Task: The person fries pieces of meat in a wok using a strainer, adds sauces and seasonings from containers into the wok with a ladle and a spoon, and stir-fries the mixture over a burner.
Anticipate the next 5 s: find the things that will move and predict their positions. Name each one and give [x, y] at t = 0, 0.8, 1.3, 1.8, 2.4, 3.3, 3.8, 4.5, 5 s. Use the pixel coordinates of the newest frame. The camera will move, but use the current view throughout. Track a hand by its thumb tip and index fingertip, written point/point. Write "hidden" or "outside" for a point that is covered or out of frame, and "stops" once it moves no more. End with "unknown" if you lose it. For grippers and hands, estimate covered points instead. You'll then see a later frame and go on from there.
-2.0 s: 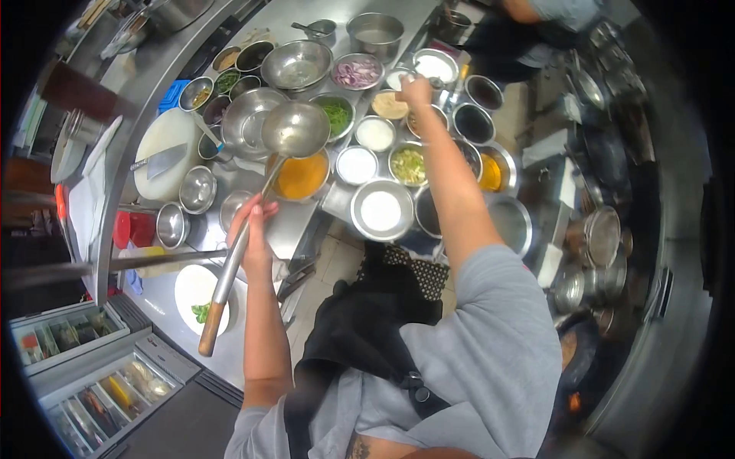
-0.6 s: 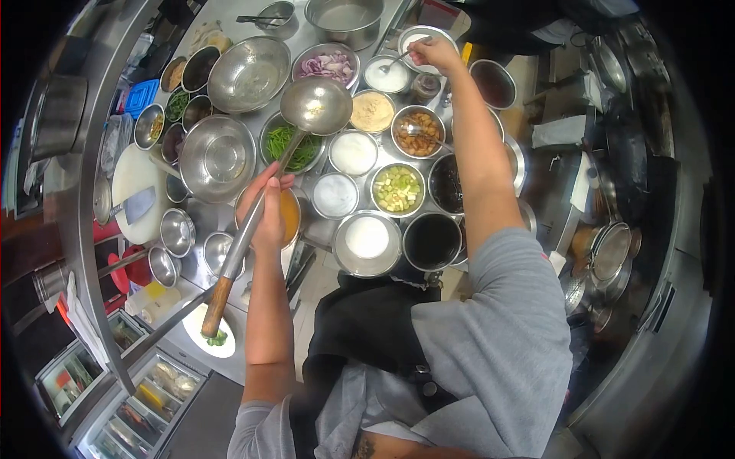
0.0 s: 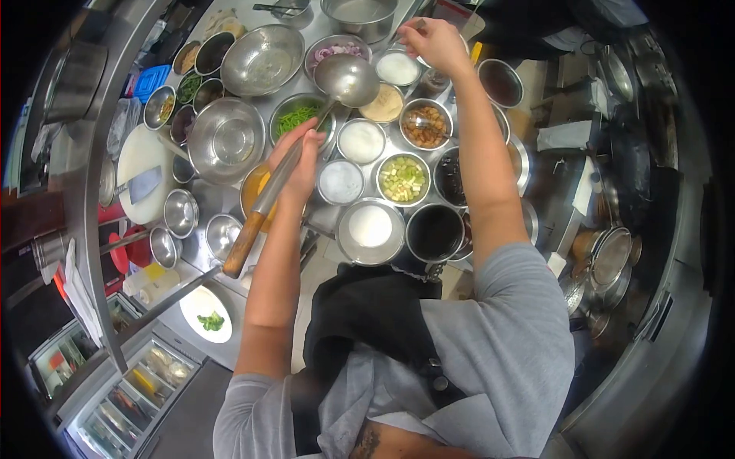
long steel ladle with wooden handle: [303, 138] [277, 208] [288, 196] [277, 226] [271, 253] [272, 280] [301, 354] [530, 397] [535, 389]
small metal spoon: [396, 40] [383, 96] [390, 94] [390, 130] [380, 140] [356, 146] hidden hidden hidden
left hand: [311, 137]/[310, 126] [278, 216]/[277, 201] [291, 196]/[291, 183] [277, 232]/[276, 216] [271, 260]/[269, 244] [274, 286]/[273, 271] [302, 361]/[305, 349] [447, 386]/[459, 375] [361, 318]/[357, 315]
right hand: [404, 32]/[403, 33] [393, 88]/[393, 92] [413, 88]/[406, 90] [405, 125]/[401, 123] [397, 134]/[393, 136] [356, 142]/[359, 138] [380, 289]/[391, 287] [514, 400]/[510, 395] [526, 392]/[519, 390]

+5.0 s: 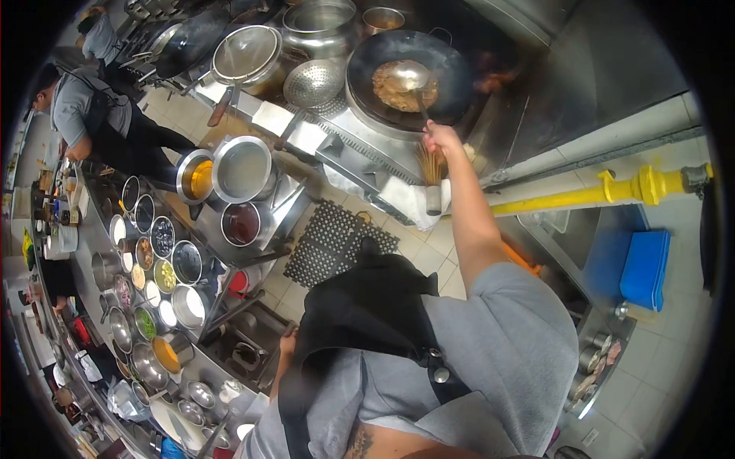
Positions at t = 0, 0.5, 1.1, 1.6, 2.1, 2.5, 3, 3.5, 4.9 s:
long steel ladle with wooden handle: [423, 110] [423, 119] [416, 113] [431, 110] [421, 92] [446, 112] [420, 115] [413, 95] [404, 99]
white cloth: [230, 391] [230, 391] [229, 392] [232, 371] [281, 257] [337, 168] [382, 126] [360, 154] [355, 133]
black wok: [410, 81] [410, 81] [410, 81] [410, 81] [410, 81] [410, 81] [412, 78] [396, 89] [398, 73]
left hand: [296, 325]/[298, 326] [291, 298]/[294, 299] [226, 389]/[237, 395] [224, 367]/[229, 367] [284, 251]/[284, 243] [338, 154]/[342, 155] [381, 116]/[387, 117] [359, 138]/[364, 137] [353, 115]/[359, 119]
right hand: [426, 124]/[423, 136] [423, 129]/[418, 136] [413, 117]/[420, 129] [430, 127]/[436, 132] [429, 118]/[433, 114] [466, 156]/[466, 138] [435, 147]/[438, 138] [410, 133]/[422, 123] [403, 119]/[401, 125]

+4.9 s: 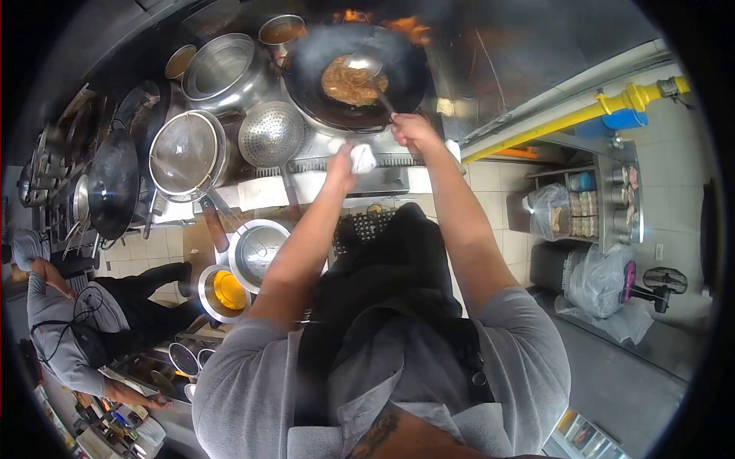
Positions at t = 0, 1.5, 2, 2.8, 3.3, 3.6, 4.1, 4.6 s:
long steel ladle with wooden handle: [382, 99] [416, 126] [416, 99] [439, 102] [460, 105] [449, 104] [447, 99] [393, 50]
white cloth: [359, 157] [372, 141] [366, 141] [380, 113] [419, 115] [395, 109] [530, 270] [261, 439]
left hand: [351, 143]/[357, 144] [366, 132]/[369, 126] [359, 132]/[363, 130] [372, 124]/[377, 106] [420, 125]/[419, 105] [389, 119]/[387, 107] [553, 266]/[544, 259] [341, 403]/[332, 399]
right hand: [396, 118]/[394, 124] [451, 147]/[447, 133] [439, 139]/[443, 126] [468, 143]/[459, 136] [490, 147]/[480, 139] [487, 145]/[475, 135] [475, 139]/[467, 136] [421, 93]/[416, 82]

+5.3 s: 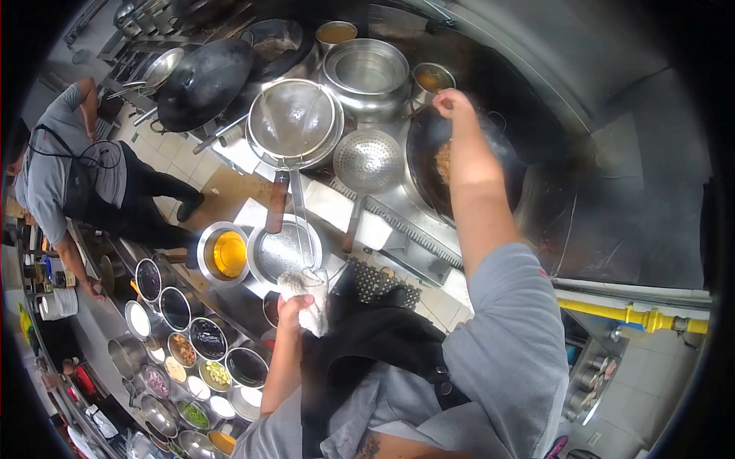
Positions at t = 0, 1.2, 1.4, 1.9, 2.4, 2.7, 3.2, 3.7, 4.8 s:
long steel ladle with wooden handle: hidden [433, 129] [430, 204] [275, 408] [277, 418] [279, 416] [272, 413] [281, 421] [276, 413]
white cloth: [308, 297] [339, 388] [317, 404] [271, 413] stops
left hand: [307, 302]/[314, 279] [338, 388]/[333, 381] [310, 405]/[312, 400] [265, 416]/[265, 412] stops
right hand: [437, 95]/[439, 94] [436, 160]/[441, 163] [437, 230]/[434, 237] [315, 406]/[301, 395] [304, 413]/[292, 404] [306, 411]/[296, 401] [299, 411]/[289, 400] [308, 417]/[297, 407] [299, 410]/[294, 401]

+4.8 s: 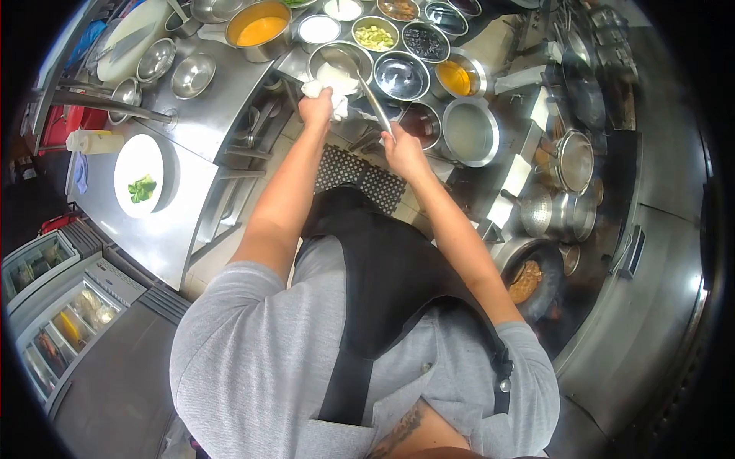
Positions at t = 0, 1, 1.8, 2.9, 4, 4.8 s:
long steel ladle with wooden handle: [372, 101] [383, 105] [372, 105] [523, 232] [538, 300] [534, 315]
white cloth: [331, 99] [326, 100] [327, 99] [424, 196] [514, 271] [508, 269]
left hand: [331, 88]/[325, 90] [330, 88]/[324, 93] [329, 88]/[323, 91] [429, 198]/[430, 191] [521, 273]/[517, 278] [519, 272]/[515, 274]
right hand: [386, 134]/[391, 129] [389, 136]/[387, 135] [387, 131]/[380, 136] [514, 273]/[503, 255] [522, 313]/[521, 312] [517, 323]/[518, 326]

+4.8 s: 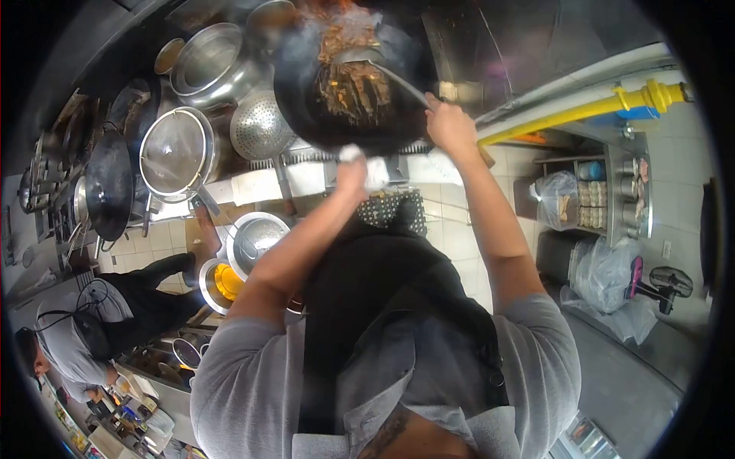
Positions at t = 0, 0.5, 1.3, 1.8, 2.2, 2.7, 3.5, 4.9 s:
long steel ladle with wooden handle: [402, 83] [392, 81] [403, 91] [397, 100] [396, 87] [387, 94] [390, 75] hidden
white cloth: [369, 169] [364, 146] [369, 137] [372, 136] [370, 143] [368, 132] [365, 172] [346, 360]
black wok: [354, 78] [356, 67] [360, 66] [356, 64] [353, 69] [350, 66] [350, 88] [340, 108]
left hand: [361, 149]/[365, 145] [357, 134]/[361, 134] [361, 128]/[369, 126] [367, 121]/[372, 116] [364, 133]/[368, 133] [360, 122]/[366, 120] [357, 157]/[355, 155] [348, 362]/[336, 351]
right hand: [431, 115]/[432, 101] [413, 105]/[414, 95] [428, 109]/[425, 106] [424, 115]/[428, 111] [425, 120]/[428, 114] [421, 114]/[419, 111] [419, 110]/[421, 102] [250, 306]/[245, 294]

